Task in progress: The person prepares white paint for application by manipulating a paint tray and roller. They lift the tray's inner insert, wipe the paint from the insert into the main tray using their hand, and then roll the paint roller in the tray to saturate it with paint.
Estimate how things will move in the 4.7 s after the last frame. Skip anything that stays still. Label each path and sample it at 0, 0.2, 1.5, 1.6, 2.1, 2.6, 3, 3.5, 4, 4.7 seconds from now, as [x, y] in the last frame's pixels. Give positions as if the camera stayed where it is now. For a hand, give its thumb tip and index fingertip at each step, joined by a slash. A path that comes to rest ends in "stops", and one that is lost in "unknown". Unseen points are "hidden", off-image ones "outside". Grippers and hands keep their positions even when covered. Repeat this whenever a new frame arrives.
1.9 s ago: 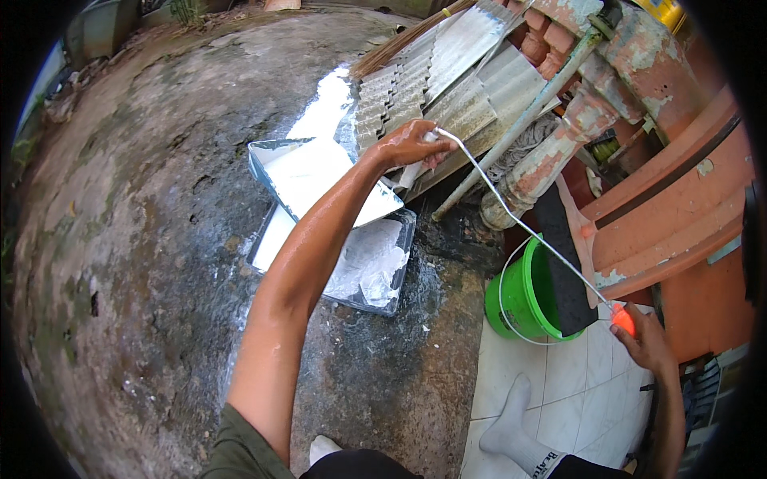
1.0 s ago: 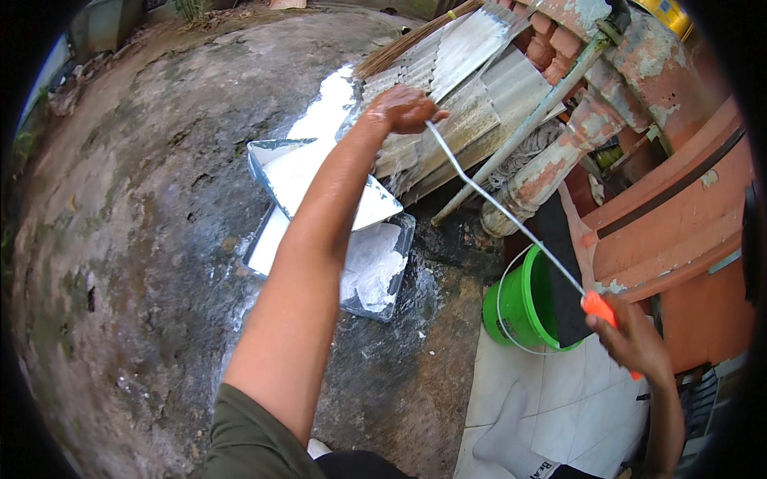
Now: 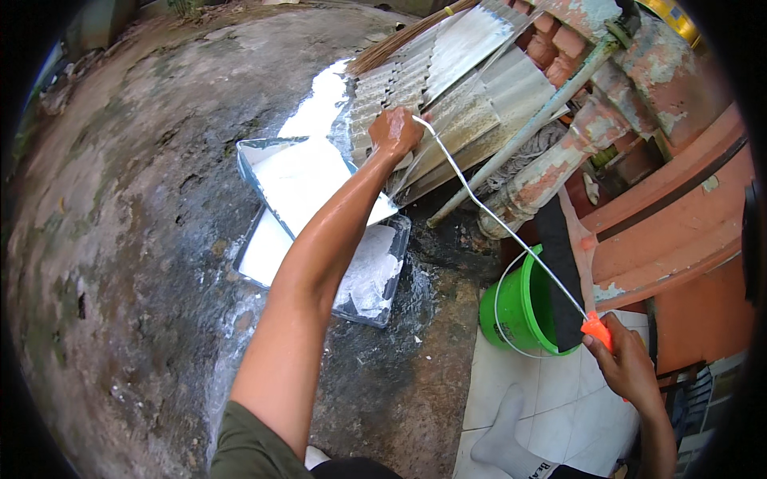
long paint roller with orange handle: [501, 224] [511, 212] [552, 240] [556, 231] [474, 198] [253, 174] [239, 197] [258, 189] [250, 202] [273, 213]
left hand: [430, 118]/[410, 123] [431, 126]/[420, 122] [460, 128]/[445, 145] [460, 117]/[444, 131] [321, 90]/[341, 111] [96, 125]/[108, 156] [90, 162]/[99, 185] [95, 165]/[120, 195] [86, 187]/[111, 224] [141, 211]/[140, 234]
right hand: [589, 337]/[601, 333] [594, 334]/[603, 336] [616, 359]/[626, 353] [622, 353]/[634, 346] [598, 307]/[602, 302] [485, 210]/[483, 167] [464, 208]/[460, 160] [482, 207]/[483, 162] [492, 202]/[486, 157] [491, 225]/[487, 186]

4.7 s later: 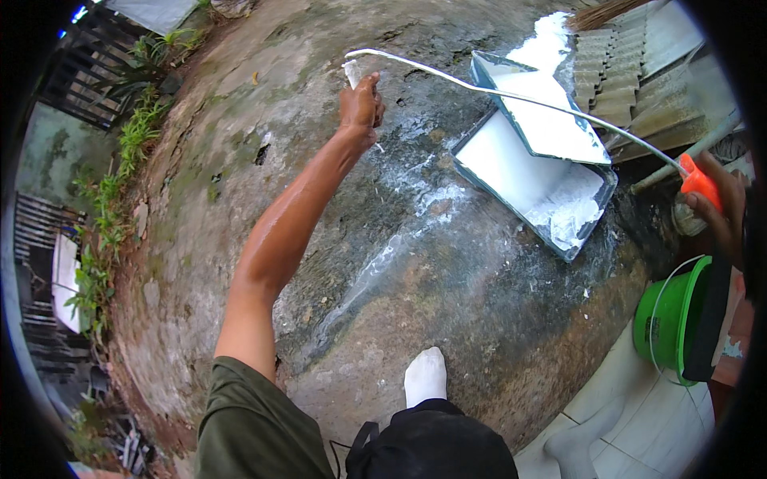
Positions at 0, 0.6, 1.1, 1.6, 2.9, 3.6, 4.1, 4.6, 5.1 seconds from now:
long paint roller with orange handle: [527, 99] [540, 114] [598, 153] [717, 237] [725, 235] [728, 232] [728, 232] [693, 178] [530, 80]
left hand: [376, 71]/[371, 89] [384, 69]/[379, 92] [428, 73]/[450, 80] [670, 96]/[658, 117] [675, 91]/[670, 110] [678, 100]/[662, 84] [677, 92]/[657, 106] [605, 46]/[599, 62] [368, 23]/[366, 33]
right hand: [692, 192]/[694, 158] [694, 216]/[692, 186] [704, 286]/[712, 277] [713, 395]/[706, 409] unknown

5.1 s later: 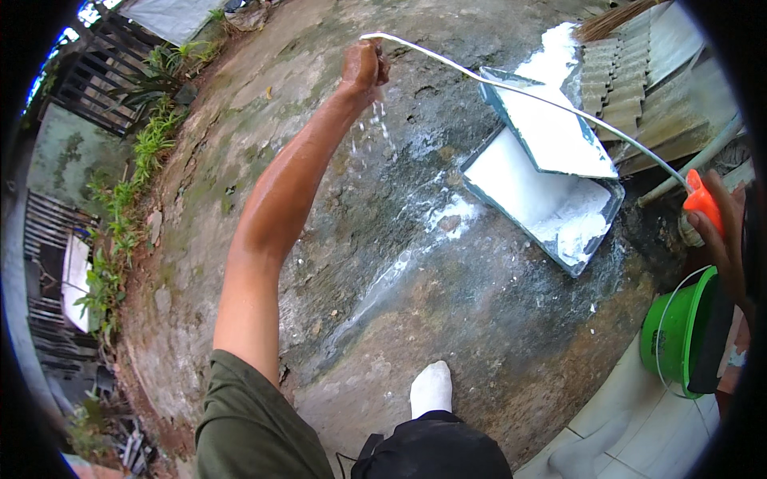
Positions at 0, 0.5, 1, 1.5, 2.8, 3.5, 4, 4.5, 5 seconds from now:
long paint roller with orange handle: [533, 97] [533, 81] [522, 90] [528, 89] hidden hidden [679, 448] [668, 450] [659, 435]
left hand: [377, 42]/[375, 52] [367, 28]/[367, 47] [362, 45]/[360, 68] [365, 47]/[366, 84] unknown
right hand: [703, 220]/[710, 181] [678, 218]/[683, 174] [674, 261]/[681, 216] [670, 196]/[679, 173] [667, 454]/[677, 452] outside [634, 472]/[636, 468] [626, 468]/[629, 465] [624, 451]/[628, 449]

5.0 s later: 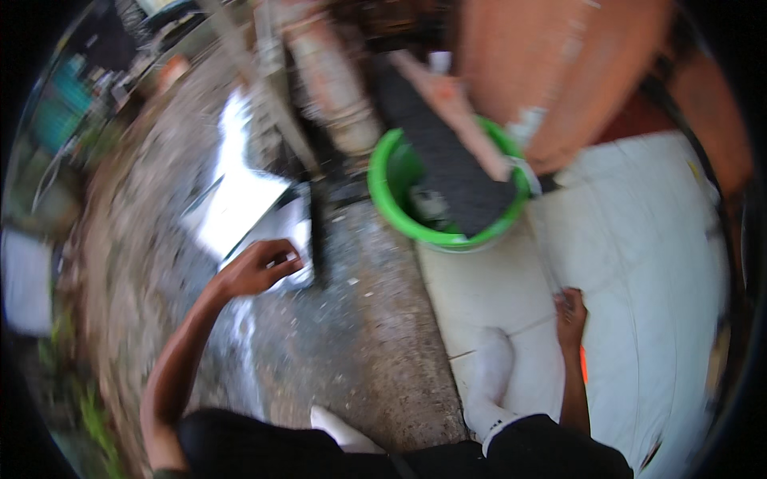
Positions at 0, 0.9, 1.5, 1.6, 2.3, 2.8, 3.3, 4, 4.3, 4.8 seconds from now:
long paint roller with orange handle: [551, 266] [512, 273] stops
blue paint tray coated in white paint: [235, 212] [230, 219] [228, 237] [225, 240] [191, 177] [208, 151] [239, 230] [265, 236] stops
left hand: [303, 262]/[298, 264] [240, 251]/[240, 244] [234, 274]/[233, 269] [229, 277]/[232, 270] [131, 224]/[153, 207] [132, 201]/[149, 188] [198, 246]/[217, 244] [258, 272]/[239, 259] stops
right hand: [559, 298]/[562, 292] [288, 230]/[287, 204] [284, 219]/[259, 217] [279, 213]/[255, 216] [195, 157]/[188, 141] [227, 137]/[233, 121] [294, 225]/[275, 227] [263, 245]/[258, 217] [274, 228]/[271, 199] [261, 198]/[270, 174]

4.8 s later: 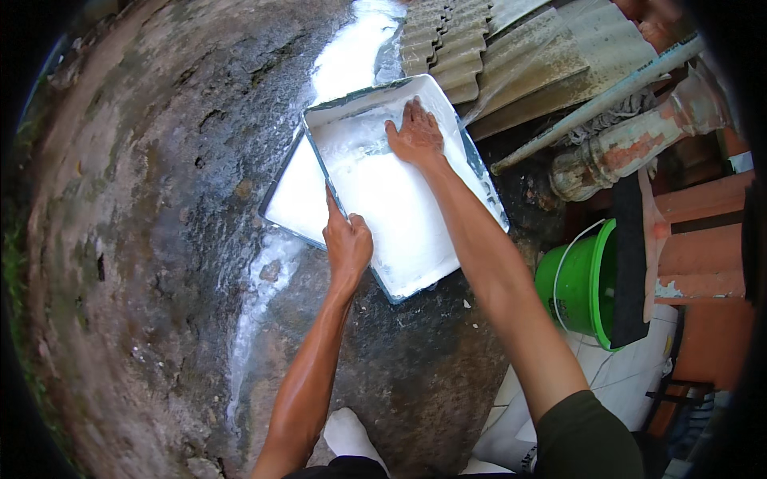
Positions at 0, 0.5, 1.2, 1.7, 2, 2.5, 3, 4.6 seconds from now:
blue paint tray coated in white paint: [401, 186] [398, 194] [322, 202] [314, 192] [319, 196] [320, 211] [330, 211] [324, 140]
left hand: [352, 221]/[325, 186] [324, 187]/[312, 138] [259, 145]/[265, 89] [269, 117]/[313, 70] [271, 123]/[310, 78] [280, 140]/[307, 85] [290, 145]/[313, 85] [244, 139]/[258, 57]
right hand: [387, 124]/[410, 105] [450, 148]/[450, 132] [406, 166]/[402, 148] [387, 196]/[398, 192] [379, 188]/[388, 180] [376, 206]/[381, 190] [374, 206]/[379, 187] [388, 167]/[365, 147]

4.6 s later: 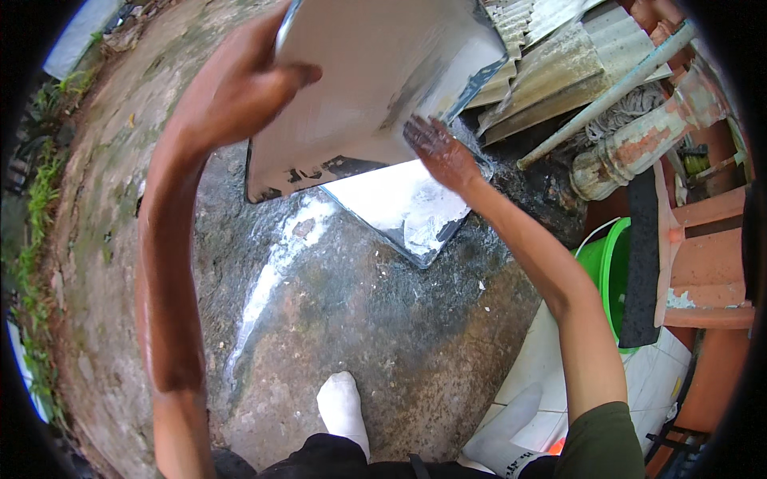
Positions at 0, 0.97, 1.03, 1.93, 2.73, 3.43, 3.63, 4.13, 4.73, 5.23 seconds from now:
blue paint tray coated in white paint: [372, 84] [370, 125] [367, 126] [371, 126] [378, 126] [373, 108] [364, 105] [352, 113] [412, 91] [412, 96]
left hand: [317, 71]/[333, 24] [354, 57]/[381, 26] [362, 62]/[395, 31] [355, 53]/[382, 27] [370, 60]/[398, 19] [302, 61]/[333, 33] [351, 188]/[311, 145] [345, 190]/[331, 171] [360, 145]/[344, 109] [393, 66]/[355, 40]
right hand: [424, 151]/[406, 131] [415, 195]/[402, 173] [414, 190]/[405, 167] [411, 210]/[401, 190] [416, 161]/[424, 136] [399, 224]/[397, 189] [392, 219]/[393, 188] [399, 198]/[405, 179] [382, 232]/[375, 217] [435, 192]/[433, 181]

